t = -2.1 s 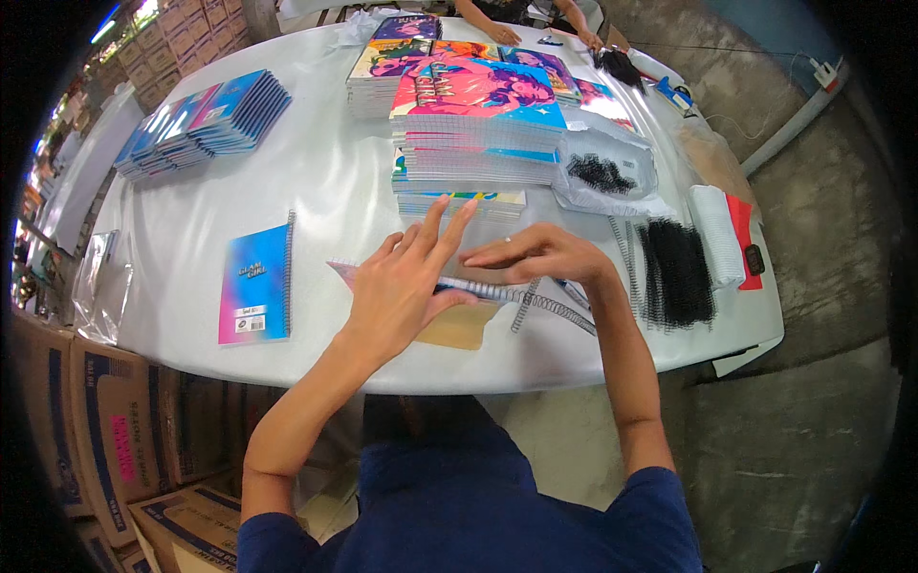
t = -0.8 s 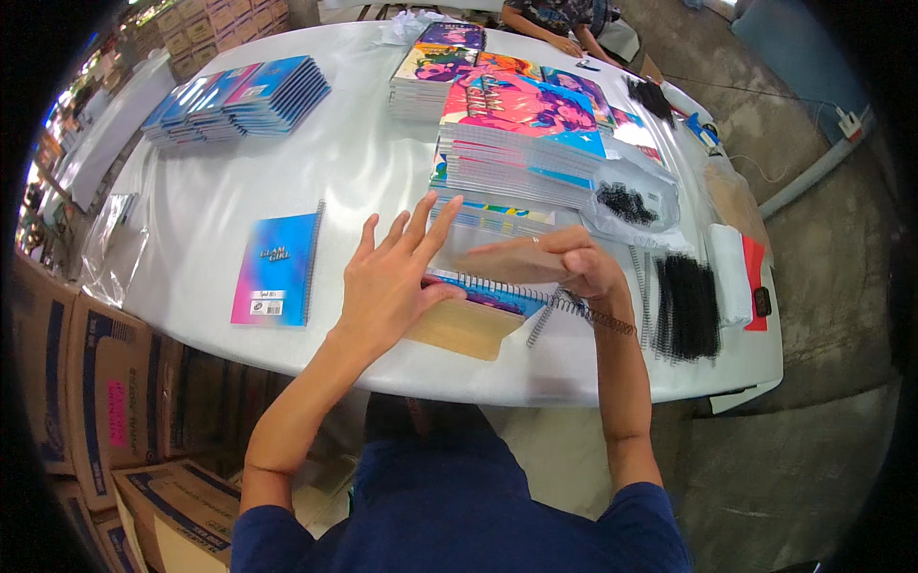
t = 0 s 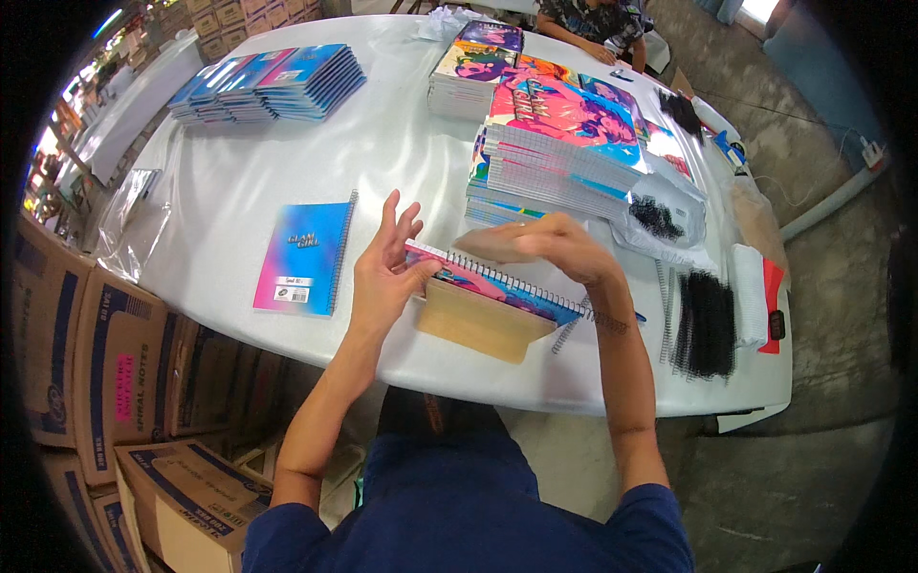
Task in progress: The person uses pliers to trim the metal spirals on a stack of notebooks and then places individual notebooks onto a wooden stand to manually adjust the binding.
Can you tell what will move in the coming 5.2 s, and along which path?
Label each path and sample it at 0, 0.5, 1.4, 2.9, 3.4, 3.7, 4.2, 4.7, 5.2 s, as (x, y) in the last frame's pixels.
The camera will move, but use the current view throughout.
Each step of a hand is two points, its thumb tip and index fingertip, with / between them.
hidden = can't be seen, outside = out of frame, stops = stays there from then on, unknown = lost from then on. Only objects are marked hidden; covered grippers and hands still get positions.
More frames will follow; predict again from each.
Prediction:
pink and blue Glam Girl notebook: (495, 286) (494, 288) (476, 274) (310, 222) (315, 249) (309, 253) stops
pink and blue Glam Girl notebook: (565, 117) (565, 117) (565, 117) (565, 117) (565, 117) (577, 115) (547, 266) (490, 292) (495, 294)
brown square pad: (495, 244) (484, 243) hidden (510, 260) stops
black spiral coil: (516, 282) (504, 278) (529, 302) (282, 213) (352, 249) (341, 249) (352, 252) stops
black spiral coil: (565, 332) (565, 332) (565, 332) (565, 332) (565, 332) (565, 332) (565, 332) (577, 313) (615, 318)
left hand: (447, 266)/(396, 190) (441, 260)/(390, 195) (497, 355)/(514, 303) (234, 176)/(262, 135) (290, 251)/(281, 223) (331, 216)/(318, 171) (477, 248)/(486, 229) (426, 268)/(412, 200) (580, 335)/(605, 267)
right hand: (530, 249)/(495, 246) (500, 247)/(476, 238) (605, 341)/(614, 318) (366, 270)/(363, 240) (639, 138)/(666, 148) (639, 141)/(656, 158) (583, 320)/(599, 300) (587, 280)/(592, 279) (602, 314)/(602, 302)

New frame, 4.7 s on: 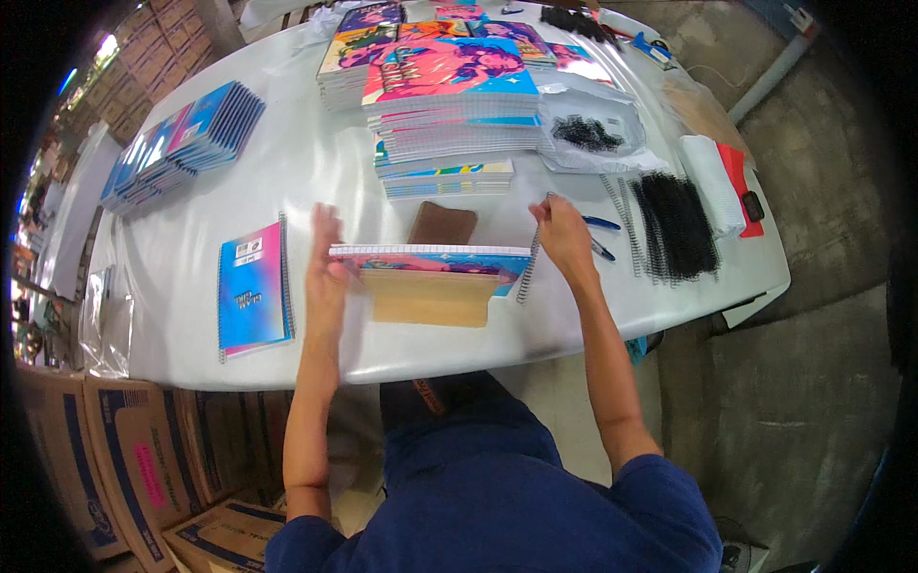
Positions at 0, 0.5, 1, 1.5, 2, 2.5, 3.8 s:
pink and blue Glam Girl notebook: (430, 264) (423, 266) (422, 263) (419, 268) (422, 273) (410, 267) (417, 266)
brown square pad: (442, 225) (442, 225) (442, 225) (442, 225) (442, 225) (532, 220) (497, 232)
black spiral coil: (532, 255) (563, 247) (576, 260) (575, 270) (571, 275) (563, 269) (580, 263)
left hand: (347, 266)/(323, 205) (528, 277)/(527, 201) (523, 269)/(521, 210) (514, 278)/(523, 223) (527, 297)/(528, 245) (504, 281)/(503, 188) (487, 272)/(493, 227)
right hand: (531, 218)/(537, 216) (546, 249)/(543, 236) (544, 262)/(538, 254) (542, 279)/(536, 266) (518, 231)/(517, 233) (536, 225)/(511, 219) (509, 275)/(517, 260)

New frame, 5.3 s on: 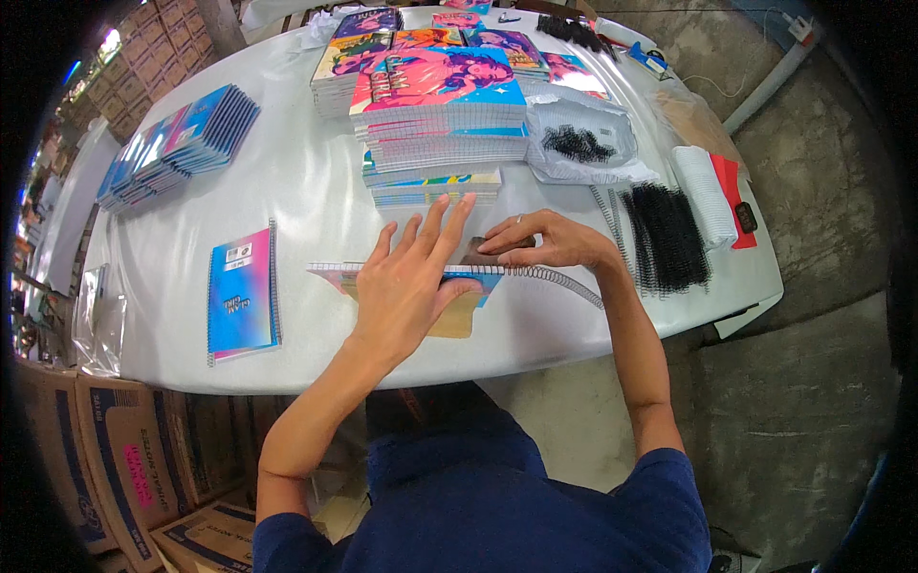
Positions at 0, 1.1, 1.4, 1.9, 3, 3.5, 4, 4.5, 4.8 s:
pink and blue Glam Girl notebook: (407, 278) (401, 278) (401, 276) (395, 274) (412, 278) (416, 280) (417, 276) (426, 272) (429, 275)
brown square pad: (488, 251) (442, 261) (437, 259) (413, 253) (409, 244) (397, 248) (388, 253) (381, 250) (375, 246)
black spiral coil: (538, 274) (513, 282) (507, 282) (478, 269) (454, 277) (453, 277) (453, 278) (442, 267) (434, 266)
left hand: (472, 292)/(467, 198) (438, 287)/(415, 182) (433, 289)/(408, 181) (410, 284)/(381, 184) (386, 273)/(306, 207) (366, 269)/(311, 215) (366, 274)/(316, 219) (360, 268)/(312, 219) (356, 269)/(307, 222)
right hand: (521, 267)/(489, 256) (471, 255)/(453, 245) (467, 253)/(448, 247) (430, 251)/(419, 247) (426, 246)/(414, 242) (419, 227)/(412, 232) (405, 247)/(405, 248) (395, 243)/(399, 248) (394, 240)/(390, 238)

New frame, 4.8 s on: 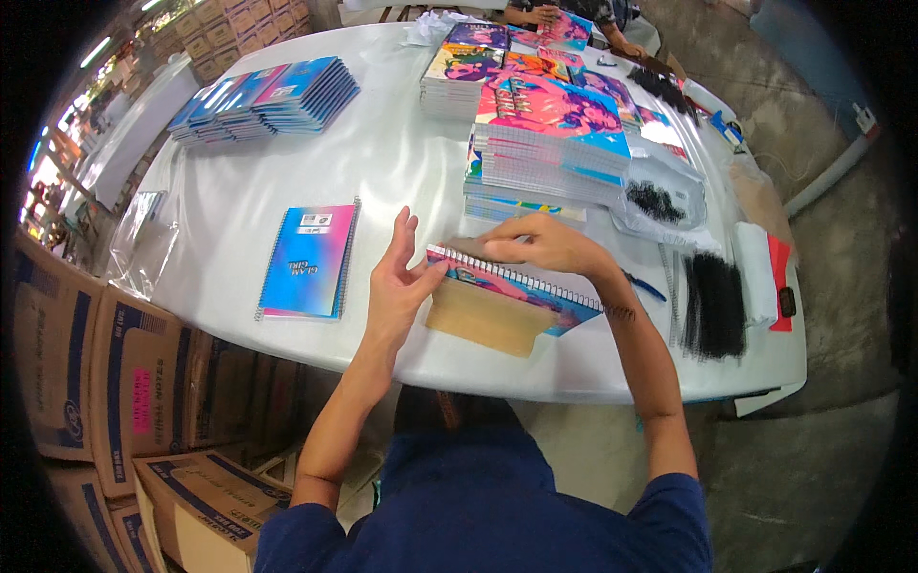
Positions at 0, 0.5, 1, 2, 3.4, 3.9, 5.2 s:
pink and blue Glam Girl notebook: (512, 288) (513, 288) (460, 203) (478, 268) (304, 256) stops
pink and blue Glam Girl notebook: (554, 113) (554, 113) (554, 113) (554, 113) (566, 113) (551, 259) (502, 281)
brown square pad: (478, 248) (488, 240) (541, 254) stops
blue-handled pliers: (641, 289) (641, 289) (631, 282) (544, 359) (635, 295) stops
black spiral coil: (528, 281) (523, 283) (458, 199) (530, 280) hidden (355, 253) (355, 253)
left hand: (447, 264)/(409, 206) (447, 264)/(433, 214) (380, 239)/(397, 171) (494, 328)/(525, 279) (375, 247)/(366, 191) (491, 239)/(506, 207) (456, 291)/(412, 222)
right hand: (495, 247)/(485, 244) (498, 251)/(493, 240) (609, 289)/(625, 265) (526, 374)/(535, 346) (625, 132)/(645, 146) (586, 299)/(597, 284) (531, 336)/(551, 285)

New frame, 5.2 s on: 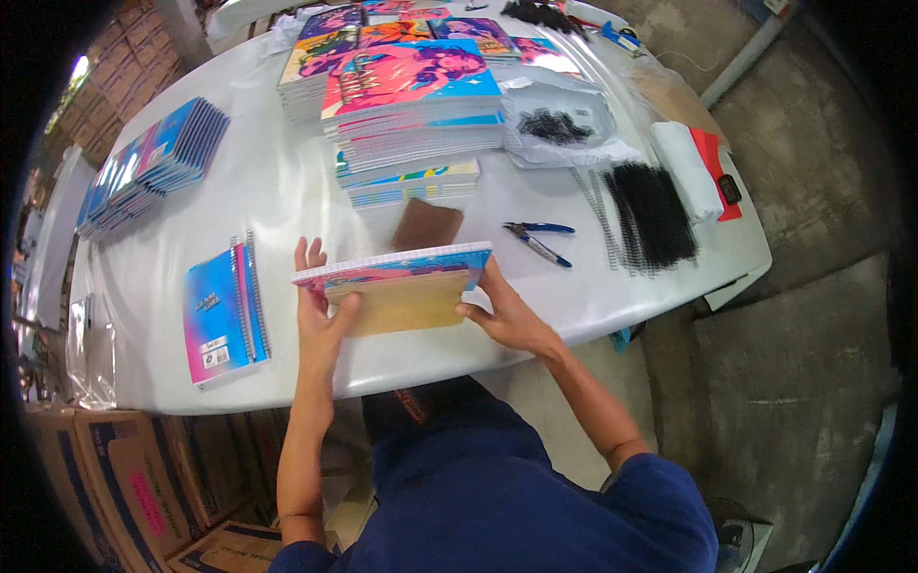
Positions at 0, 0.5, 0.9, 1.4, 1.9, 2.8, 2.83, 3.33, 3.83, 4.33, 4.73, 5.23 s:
pink and blue Glam Girl notebook: (396, 269) (389, 271) (389, 271) (385, 277) (382, 278) (380, 281) (380, 281) (376, 288) (377, 281) (391, 273) stops
brown square pad: (427, 226) (427, 226) (427, 226) (427, 226) (427, 226) (427, 226) (427, 226) (427, 226) (442, 216) (470, 236) (462, 238) (435, 235)
black spiral coil: (591, 215) (588, 179) (557, 206) (542, 240) (549, 257) (540, 267) (540, 267) (493, 272) (516, 261) (516, 247) (495, 252) (471, 255)
left hand: (356, 296)/(296, 242) (284, 302)/(220, 267) (462, 266)/(446, 186) (472, 261)/(478, 202) (476, 268)/(476, 211) (450, 275)/(469, 224) (450, 276)/(468, 224) (474, 273)/(478, 223) (484, 282)/(480, 199) (467, 271)/(449, 176) (444, 272)/(421, 175) (420, 274)/(390, 176)
right hand: (456, 308)/(458, 250) (579, 180)/(584, 172) (543, 208)/(534, 195) (509, 250)/(497, 238) (503, 263)/(504, 247) (486, 281)/(487, 260) (486, 279)/(488, 258) (485, 284)/(482, 268) (460, 233)/(448, 221) (502, 237)/(476, 234) (500, 231)/(465, 231) (470, 232)/(438, 226)

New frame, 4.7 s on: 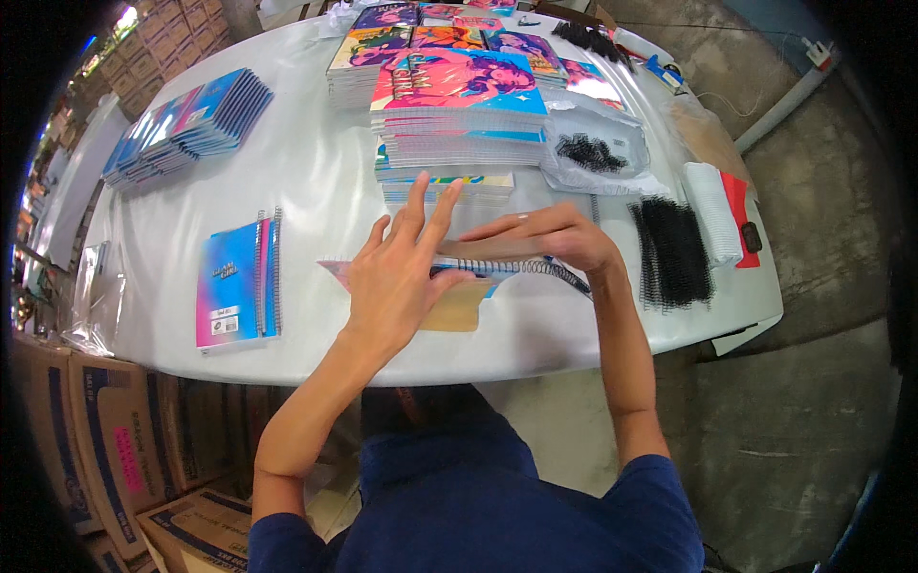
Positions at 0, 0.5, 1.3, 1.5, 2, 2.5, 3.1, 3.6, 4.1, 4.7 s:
pink and blue Glam Girl notebook: (423, 271) (418, 267) (414, 268) (418, 264) (430, 264) (431, 264) (350, 214) (395, 254) (393, 254) (236, 218)
brown square pad: (491, 248) (463, 241) (408, 235) (402, 234) (399, 231) (391, 225) (483, 236) stops
blue-handled pliers: (569, 278) (569, 278) (569, 278) (569, 278) (569, 278) (569, 278) (569, 278) (551, 257) (474, 354) (501, 267)
black spiral coil: (524, 266) (507, 265) (478, 253) (465, 252) (457, 252) (440, 251) (358, 161) (457, 261) (455, 260) (230, 206)
left hand: (467, 279)/(461, 181) (443, 277)/(431, 177) (401, 269)/(365, 171) (389, 260)/(313, 178) (379, 261)/(314, 200) (368, 258)/(317, 206) (249, 190)/(287, 146) (450, 321)/(443, 265) (433, 318)/(443, 258) (214, 275)/(195, 223)
right hand: (529, 247)/(493, 242) (499, 243)/(467, 233) (446, 223)/(427, 227) (440, 213)/(421, 222) (427, 219)/(410, 221) (411, 228)/(396, 229) (507, 266)/(516, 224) (552, 269)/(552, 243) (475, 357)/(466, 322) (536, 263)/(532, 246)

